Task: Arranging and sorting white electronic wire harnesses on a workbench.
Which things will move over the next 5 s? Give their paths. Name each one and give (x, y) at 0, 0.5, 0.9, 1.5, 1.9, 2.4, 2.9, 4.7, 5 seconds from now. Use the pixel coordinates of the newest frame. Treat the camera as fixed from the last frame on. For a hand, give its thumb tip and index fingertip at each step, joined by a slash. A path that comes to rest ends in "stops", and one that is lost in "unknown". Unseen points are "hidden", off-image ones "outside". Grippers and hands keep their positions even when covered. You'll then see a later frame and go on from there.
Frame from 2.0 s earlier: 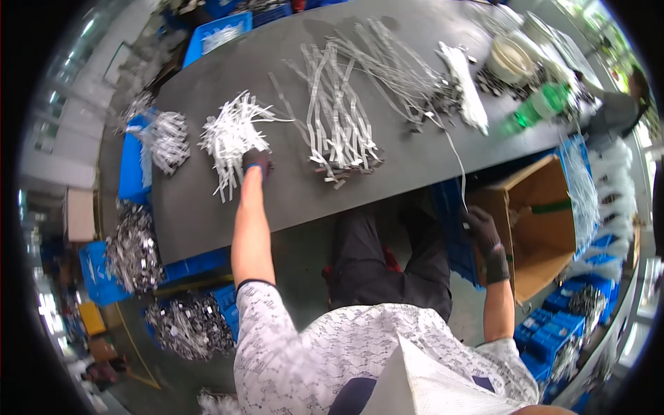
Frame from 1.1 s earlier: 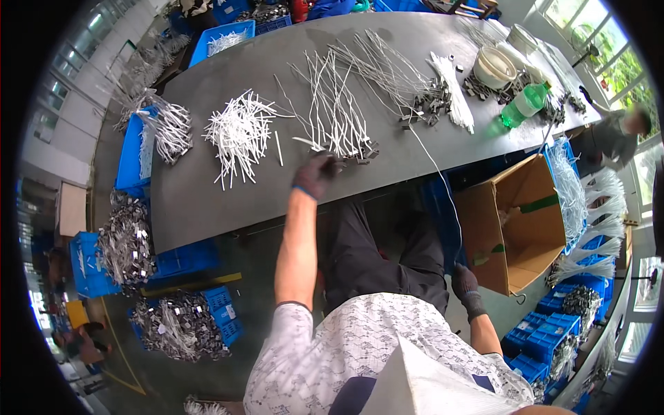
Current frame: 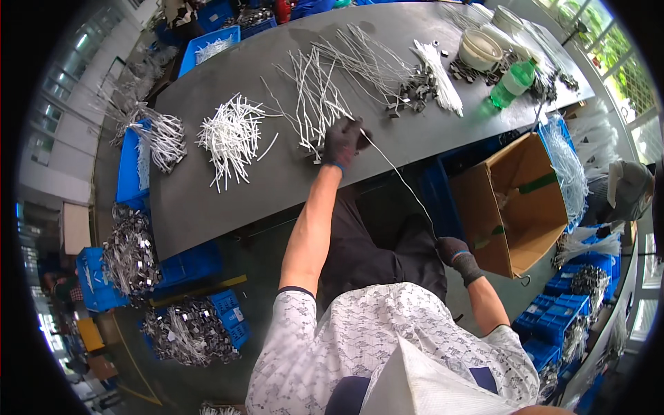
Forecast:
thin wire with metal connector: (399, 176) (360, 89) (358, 86) hidden hidden hidden hidden hidden hidden
short white sleeve tube: (341, 111) (389, 159) (377, 152) hidden hidden hidden hidden hidden hidden
thin wire with metal connector: hidden hidden hidden (384, 88) (394, 99) (406, 117) (450, 191) (406, 185) (406, 189)
short white sleeve tube: (269, 146) (269, 146) (269, 146) (269, 146) (262, 143) (305, 142) (375, 138) (321, 126) (362, 127)
left hand: (361, 120)/(362, 124) (403, 179)/(404, 179) (389, 168)/(390, 171) (263, 148)/(255, 148) (263, 157)/(257, 159) (317, 156)/(319, 159) (389, 152)/(388, 153) (338, 129)/(341, 131) (368, 131)/(370, 138)
right hand: (438, 246)/(437, 245) (408, 170)/(398, 171) (390, 169)/(390, 155) (411, 113)/(413, 107) (421, 121)/(423, 130) (437, 146)/(443, 147) (460, 263)/(460, 260) (444, 245)/(444, 244) (443, 245)/(442, 240)

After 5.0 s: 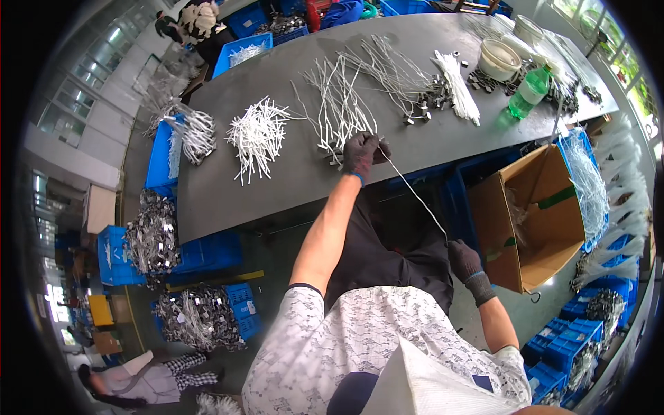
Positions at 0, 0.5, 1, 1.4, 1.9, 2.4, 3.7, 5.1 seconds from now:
thin wire with metal connector: (414, 192) (348, 94) (344, 111) (330, 115) hidden hidden hidden hidden
short white sleeve tube: (367, 129) (392, 153) (374, 162) (365, 157) hidden hidden hidden hidden
bundle of white-sleeved wires: (338, 106) (338, 106) (338, 106) (338, 106) (338, 106) (326, 113) (294, 125) (291, 112)
left hand: (377, 135)/(379, 141) (409, 173)/(410, 175) (383, 180)/(381, 178) (375, 169)/(375, 172) (350, 142)/(348, 150) (308, 122)/(294, 131) (300, 116)/(299, 123) (267, 82)/(271, 81)
right hand: (451, 252)/(450, 247) (414, 192)/(416, 178) (382, 193)/(387, 166) (376, 189)/(377, 160) (394, 136)/(391, 141) (347, 125)/(353, 119) (386, 86)/(389, 88) (486, 128)/(489, 129)

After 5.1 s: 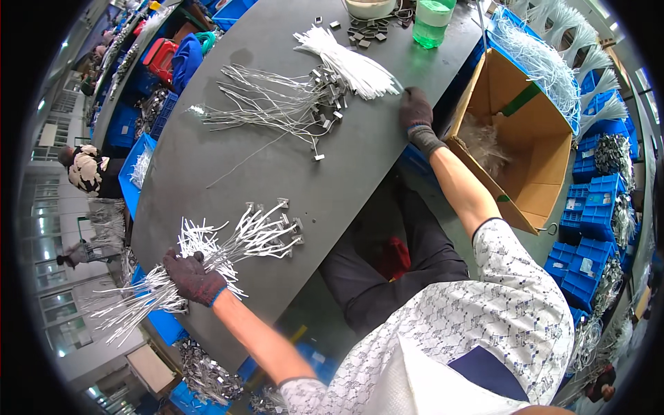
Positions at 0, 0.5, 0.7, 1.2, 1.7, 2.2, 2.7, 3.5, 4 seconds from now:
bundle of white-sleeved wires: (210, 261) (200, 293) (203, 274) (208, 280) (218, 293) (229, 293) (236, 283) (232, 273) (226, 291)
long white tie strip: (380, 73) (366, 128) (343, 158) (276, 200) (241, 302) (250, 302) (229, 274) (212, 247) hidden
left hand: (167, 260)/(169, 251) (173, 274)/(165, 264) (178, 247)/(181, 245) (205, 246)/(206, 233) (224, 256)/(243, 261) (234, 260)/(242, 255) (218, 281)/(218, 281) (226, 249)/(225, 246) (214, 267)/(208, 249)
right hand: (405, 92)/(408, 89) (396, 161)/(397, 158) (376, 200)/(377, 194) (244, 239)/(243, 226) (268, 326)/(261, 322) (258, 314)/(251, 306) (264, 281)/(265, 285) (217, 234)/(201, 221) (212, 303)/(216, 281)

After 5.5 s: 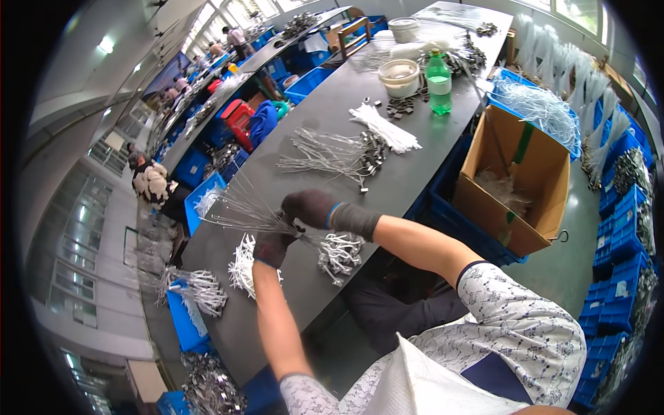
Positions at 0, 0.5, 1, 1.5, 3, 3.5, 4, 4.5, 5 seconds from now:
bundle of white-sleeved wires: (296, 229) (289, 233) (293, 226) (294, 226) (224, 332) (221, 382) (179, 333) (177, 310) (187, 290)
long white tie strip: (299, 230) (295, 232) (298, 228) (299, 226) (214, 334) (213, 385) (177, 337) (180, 310) (183, 295)
left hand: (295, 224)/(295, 217) (279, 221)/(282, 219) (294, 218)/(291, 216) (295, 218)/(293, 216) (135, 336)/(145, 318) outside (134, 317)/(145, 314) (154, 307)/(162, 308) (185, 301)/(183, 312)
right hand: (293, 221)/(290, 214) (303, 228)/(299, 231) (299, 229)/(296, 223) (306, 226)/(296, 220) (399, 243)/(398, 244) (390, 247)/(390, 247) (323, 252)/(323, 247) (334, 261)/(329, 253) (332, 260)/(328, 254)

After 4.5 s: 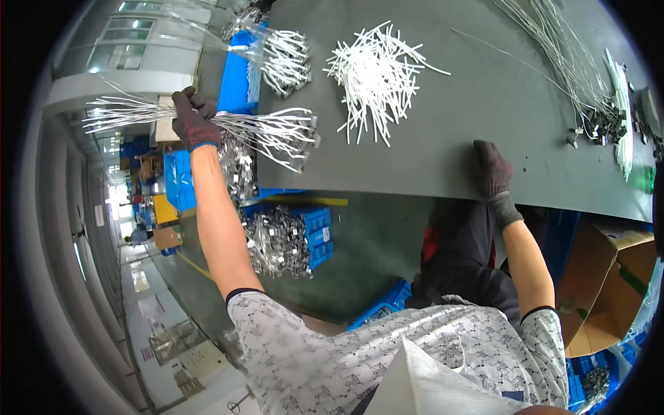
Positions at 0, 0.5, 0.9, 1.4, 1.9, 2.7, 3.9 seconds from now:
bundle of white-sleeved wires: (207, 118) (243, 72) stops
long white tie strip: (216, 113) (238, 68) (231, 69) stops
bunch of thin grey wires with connectors: (565, 64) (565, 64) (565, 64) (565, 64) (565, 64) (576, 55) (562, 56)
left hand: (179, 89)/(193, 87) (240, 71)/(230, 84) (389, 130)/(381, 136) (411, 122)/(406, 124) (460, 137)/(455, 131) (462, 144)/(458, 137) (464, 139)/(461, 133)
right hand: (476, 156)/(478, 143) (477, 156)/(478, 144) (477, 154)/(480, 143) (478, 149)/(480, 141) (502, 179)/(502, 170) (571, 63)/(587, 59) (569, 129)/(566, 131)

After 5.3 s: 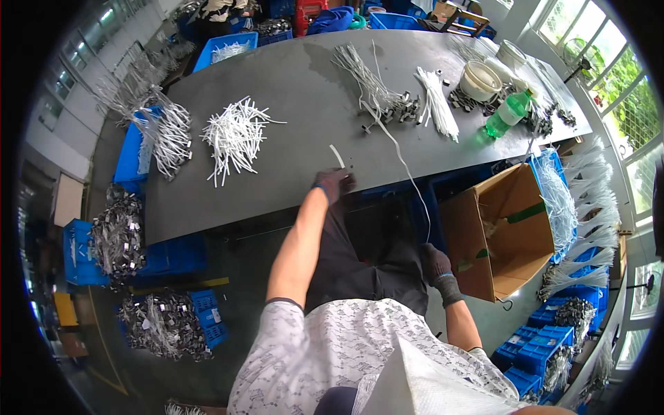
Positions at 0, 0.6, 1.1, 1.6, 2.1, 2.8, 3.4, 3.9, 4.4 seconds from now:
short white sleeve tube: (338, 158) (302, 104) (333, 104) (305, 140) (285, 133) (374, 180) (331, 147) (321, 143) (321, 143)
thin wire with metal connector: (407, 169) (379, 174) (382, 177) (354, 188) (338, 190) (348, 122) (327, 110) (319, 109) (319, 109)
thin wire with metal connector: hidden hidden hidden hidden hidden hidden hidden (369, 95) (386, 164)
left hand: (344, 169)/(343, 168) (316, 115)/(316, 114) (368, 149)/(372, 155) (292, 123)/(299, 118) (284, 130)/(291, 129) (387, 193)/(389, 193) (325, 148)/(323, 150) (253, 168)/(244, 174) (247, 170)/(243, 175)
right hand: (425, 256)/(424, 253) (414, 253)/(414, 250) (408, 245)/(404, 240) (395, 256)/(392, 250) (398, 251)/(393, 252) (388, 191)/(384, 186) (373, 133)/(378, 136) (375, 132)/(377, 137) (428, 226)/(429, 226)

